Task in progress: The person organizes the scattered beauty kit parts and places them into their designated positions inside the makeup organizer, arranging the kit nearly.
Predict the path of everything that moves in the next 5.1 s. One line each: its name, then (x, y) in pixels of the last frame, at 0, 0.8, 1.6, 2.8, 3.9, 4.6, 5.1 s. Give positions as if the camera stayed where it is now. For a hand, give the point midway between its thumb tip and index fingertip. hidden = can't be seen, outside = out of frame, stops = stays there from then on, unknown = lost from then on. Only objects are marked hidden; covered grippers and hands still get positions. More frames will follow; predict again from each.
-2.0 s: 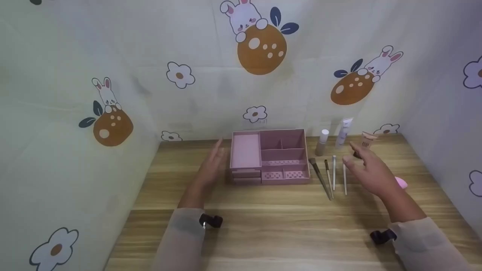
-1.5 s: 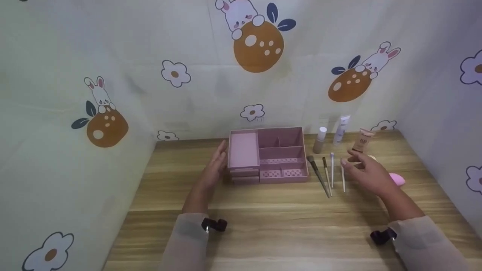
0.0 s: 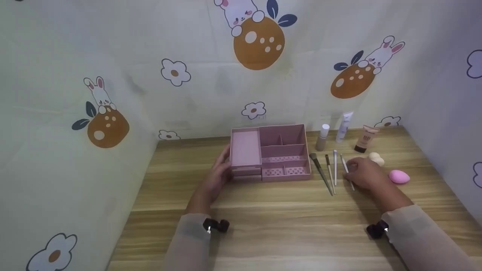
thin white makeup brush: (347, 172) (349, 172) (336, 162) (268, 148) (236, 146) (234, 150) (234, 150)
right hand: (342, 172) (344, 174) (333, 162) (264, 148) (232, 143) (232, 151) (232, 153)

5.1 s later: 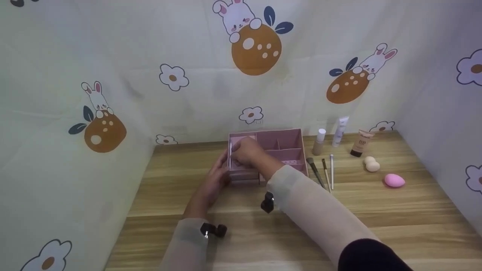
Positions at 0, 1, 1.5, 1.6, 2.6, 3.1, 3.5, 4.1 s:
right hand: (229, 158) (229, 157) (230, 147) (232, 147) (281, 154) (302, 155) (313, 157) (329, 157)

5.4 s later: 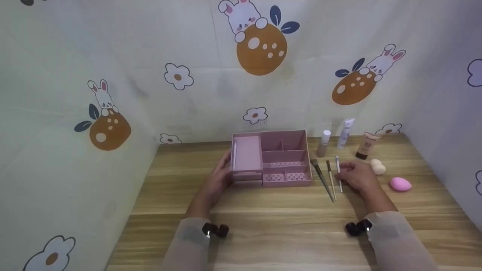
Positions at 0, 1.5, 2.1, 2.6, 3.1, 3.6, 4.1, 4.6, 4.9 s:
white makeup brush with pale tip: (340, 175) (345, 173) (334, 161) (314, 155) (298, 153) (279, 150) (260, 146) (245, 145) (241, 146)
right hand: (334, 173) (339, 173) (330, 159) (310, 154) (293, 151) (274, 148) (256, 146) (241, 144) (236, 146)

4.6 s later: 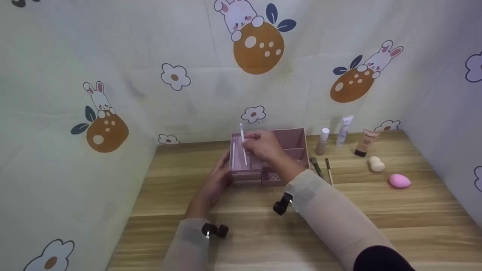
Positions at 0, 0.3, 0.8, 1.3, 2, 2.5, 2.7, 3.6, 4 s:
white makeup brush with pale tip: (243, 145) (239, 146) (237, 151) stops
right hand: (239, 143) (235, 146) (233, 151) (233, 153) (234, 153) (234, 154) (233, 153) (250, 149) (275, 152)

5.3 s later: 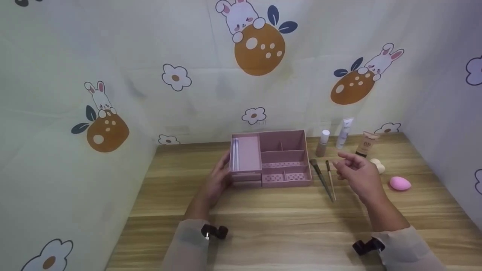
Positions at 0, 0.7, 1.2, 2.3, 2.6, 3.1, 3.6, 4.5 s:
wooden-handled makeup brush with dark tip: (331, 180) (331, 180) (332, 180) (338, 181) (340, 179) (338, 175) (323, 171) (286, 162)
right hand: (333, 161) (331, 173) (328, 180) (335, 184) (335, 181) (333, 173) (320, 170) (282, 163)

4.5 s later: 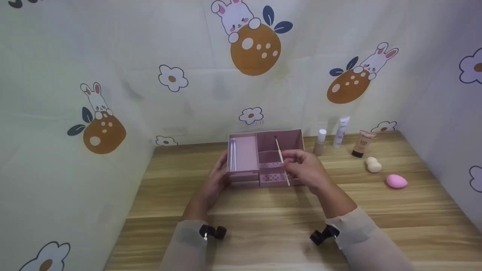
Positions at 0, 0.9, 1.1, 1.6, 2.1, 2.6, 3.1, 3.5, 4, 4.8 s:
wooden-handled makeup brush with dark tip: (282, 161) (251, 155) (247, 152) (241, 149) (240, 152) stops
right hand: (280, 163) (248, 156) (243, 153) (237, 150) (237, 152) (236, 157) (236, 158) (236, 159) (237, 158) (236, 152)

